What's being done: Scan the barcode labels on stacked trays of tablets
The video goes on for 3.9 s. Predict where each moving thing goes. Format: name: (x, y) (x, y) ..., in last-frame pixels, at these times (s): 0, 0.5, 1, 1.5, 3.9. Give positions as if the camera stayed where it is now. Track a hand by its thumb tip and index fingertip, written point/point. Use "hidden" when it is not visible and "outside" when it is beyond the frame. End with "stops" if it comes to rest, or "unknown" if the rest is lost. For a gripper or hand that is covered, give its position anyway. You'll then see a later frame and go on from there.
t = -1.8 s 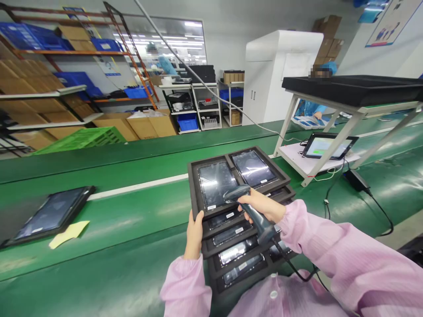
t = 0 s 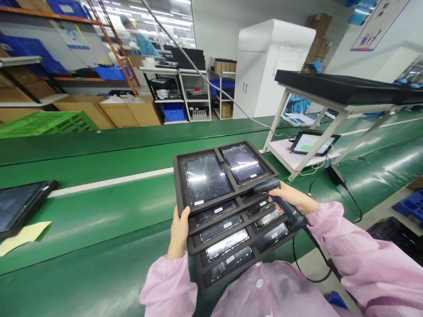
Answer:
black handheld barcode scanner: (283, 203) (290, 203) (297, 213) (286, 230) (301, 239)
right hand: (268, 193)/(270, 188) (275, 193)/(277, 187) (284, 206)/(284, 199) (270, 221)/(272, 212) (289, 230)/(286, 217)

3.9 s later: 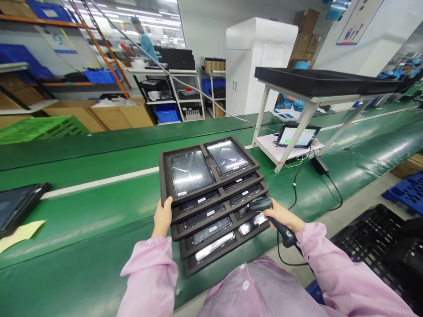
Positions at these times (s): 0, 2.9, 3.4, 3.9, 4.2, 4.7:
stack of black foam trays with tablets: (213, 198) (213, 201) (218, 195) (222, 191) (223, 188) (223, 186)
left hand: (168, 197)/(168, 197) (170, 198)/(169, 199) (171, 209)/(169, 210) (178, 207)/(172, 206) (177, 212)/(174, 213) (176, 218)/(175, 213)
right hand: (264, 213)/(263, 203) (278, 183)/(287, 175) (258, 171)/(254, 169) stops

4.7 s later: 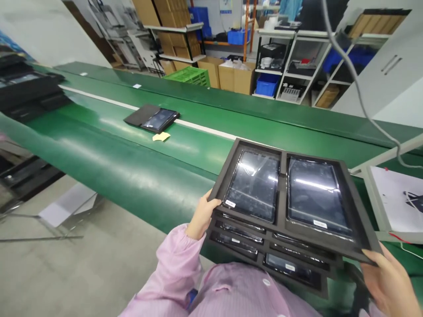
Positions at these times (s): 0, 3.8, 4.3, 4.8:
black handheld barcode scanner: hidden (368, 300) outside outside
stack of black foam trays with tablets: (281, 210) hidden (266, 210) (269, 212)

